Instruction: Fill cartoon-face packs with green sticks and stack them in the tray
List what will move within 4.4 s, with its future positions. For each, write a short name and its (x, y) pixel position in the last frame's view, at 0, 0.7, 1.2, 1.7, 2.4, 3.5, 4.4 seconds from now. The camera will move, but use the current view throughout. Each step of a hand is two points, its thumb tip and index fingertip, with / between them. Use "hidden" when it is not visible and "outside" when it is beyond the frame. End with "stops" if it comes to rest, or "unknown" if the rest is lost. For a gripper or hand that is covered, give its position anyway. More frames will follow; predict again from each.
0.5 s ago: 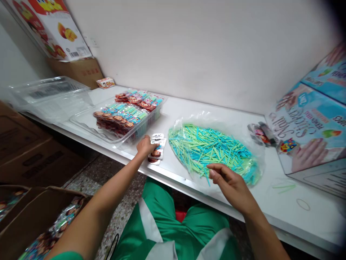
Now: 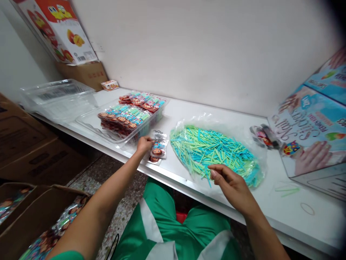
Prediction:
cartoon-face pack: (158, 144) (188, 169) (189, 182) (190, 185) (197, 170) (199, 158) (203, 166)
bunch of green and blue sticks: hidden hidden hidden hidden (220, 149) (211, 155) (207, 164)
left hand: (156, 142)/(153, 143) (187, 160)/(189, 160) (200, 170)/(199, 170) (201, 172)/(200, 174) (205, 155)/(205, 157) (206, 160)/(203, 163) (203, 172)/(199, 174)
right hand: (213, 173)/(208, 168) (196, 168)/(195, 168) (213, 172)/(212, 174) (215, 158)/(213, 158) (220, 149)/(219, 153) (215, 162)/(215, 161) (214, 175)/(204, 157)

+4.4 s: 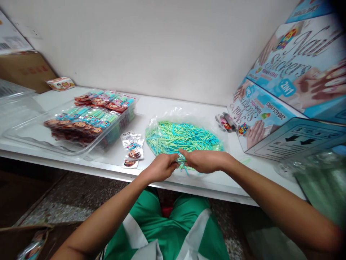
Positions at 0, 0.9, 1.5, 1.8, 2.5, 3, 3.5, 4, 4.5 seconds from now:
cartoon-face pack: (177, 160) (167, 177) (174, 169) (174, 168) (174, 171) (173, 173) (173, 173) (174, 174) (173, 176)
bunch of green and blue sticks: (181, 157) (180, 153) (182, 148) (182, 146) (182, 145) (183, 147) (181, 148) (179, 151) (180, 153)
left hand: (178, 165)/(175, 168) (185, 155)/(180, 162) (187, 149)/(183, 154) (186, 148)/(182, 151) unknown
right hand: (188, 166)/(179, 151) (184, 154)/(180, 145) (181, 139)/(184, 143) (185, 137)/(187, 143) (186, 136)/(195, 144) (191, 132)/(191, 142) (185, 139)/(191, 149) (186, 150)/(185, 152) (186, 150)/(184, 150)

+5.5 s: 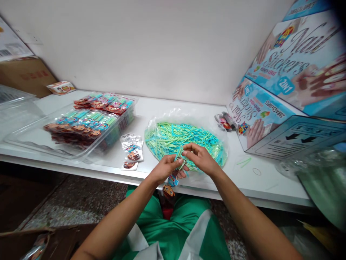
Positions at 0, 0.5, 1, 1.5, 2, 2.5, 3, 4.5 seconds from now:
cartoon-face pack: (172, 181) (172, 180) (172, 171) (171, 161) (125, 131) (61, 122) hidden hidden
cartoon-face pack: (134, 149) (134, 149) (134, 149) (134, 149) (134, 149) (134, 149) (134, 149) (166, 189)
bunch of green and blue sticks: (179, 157) (179, 158) (176, 154) (171, 154) (126, 125) hidden hidden hidden
left hand: (185, 160)/(187, 162) (185, 161)/(186, 164) (180, 155)/(182, 155) (176, 162)/(174, 150) (126, 132)/(124, 122) (59, 113)/(46, 107) (79, 113)/(79, 114) (173, 169)/(174, 171)
right hand: (185, 153)/(182, 150) (187, 151)/(187, 155) (184, 154)/(183, 144) (184, 150)/(182, 135) (178, 142)/(179, 129) (179, 143)/(178, 137) (177, 148)/(176, 145) (186, 167)/(185, 169)

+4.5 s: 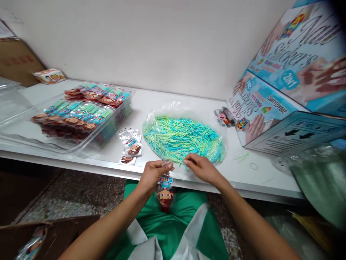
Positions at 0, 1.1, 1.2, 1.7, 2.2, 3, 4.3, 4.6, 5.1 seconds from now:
cartoon-face pack: (165, 184) (169, 159) (172, 159) (173, 160) (180, 169) (168, 151) (169, 179) stops
bunch of green and blue sticks: hidden (191, 137) (191, 139) (188, 147) (182, 145) (180, 150) (176, 153) (176, 154) (178, 157)
left hand: (173, 165)/(173, 167) (172, 140)/(175, 142) (175, 140)/(178, 142) (176, 140)/(178, 143) (185, 153)/(189, 155) (174, 152)/(173, 155) (181, 160)/(183, 164) stops
right hand: (185, 162)/(184, 164) (191, 137)/(191, 139) (190, 139)/(190, 140) (185, 139)/(185, 143) (187, 137)/(184, 143) (183, 156)/(188, 158) (181, 147)/(179, 151) (183, 151)/(183, 156) (182, 152)/(180, 155)

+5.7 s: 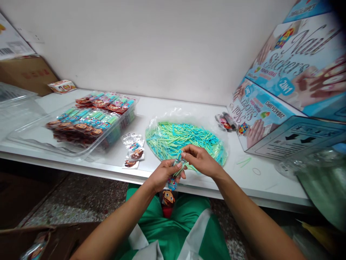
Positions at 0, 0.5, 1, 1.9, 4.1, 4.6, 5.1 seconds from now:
cartoon-face pack: (171, 184) (171, 184) (172, 185) (172, 163) (67, 117) hidden hidden
bunch of green and blue sticks: (179, 162) (180, 163) (180, 167) (173, 159) hidden hidden hidden
left hand: (183, 164)/(186, 169) (182, 163)/(187, 168) (183, 164)/(189, 169) (179, 166)/(177, 151) (75, 104)/(71, 109) (136, 142)/(125, 141) (132, 143)/(131, 144)
right hand: (183, 154)/(181, 155) (185, 157)/(182, 155) (184, 157)/(183, 157) (184, 160)/(183, 140) (183, 156)/(181, 153) (183, 161)/(179, 157) (187, 163)/(182, 159)

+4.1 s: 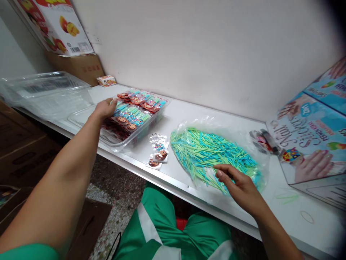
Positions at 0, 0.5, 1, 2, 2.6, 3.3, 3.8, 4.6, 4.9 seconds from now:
cartoon-face pack: (159, 148) (160, 148) (161, 150) (188, 182) (199, 193) (200, 192) (198, 195) (192, 148) (215, 146)
bunch of green and blue sticks: hidden hidden hidden hidden hidden hidden (220, 172) (220, 166) (215, 158)
left hand: (120, 98)/(115, 102) (163, 143)/(152, 139) (159, 143)/(158, 143) (198, 169)/(196, 168) (194, 196)/(205, 200) (191, 191)/(203, 196) (191, 193)/(203, 196) (196, 151)/(199, 149) (219, 145)/(223, 143)
right hand: (218, 173)/(214, 168) (218, 179)/(212, 173) (222, 182)/(215, 176) (215, 181)/(212, 183) (201, 173)/(206, 171) (210, 168)/(208, 167) (217, 162)/(221, 163) (221, 156)/(221, 158) (216, 162)/(213, 165)

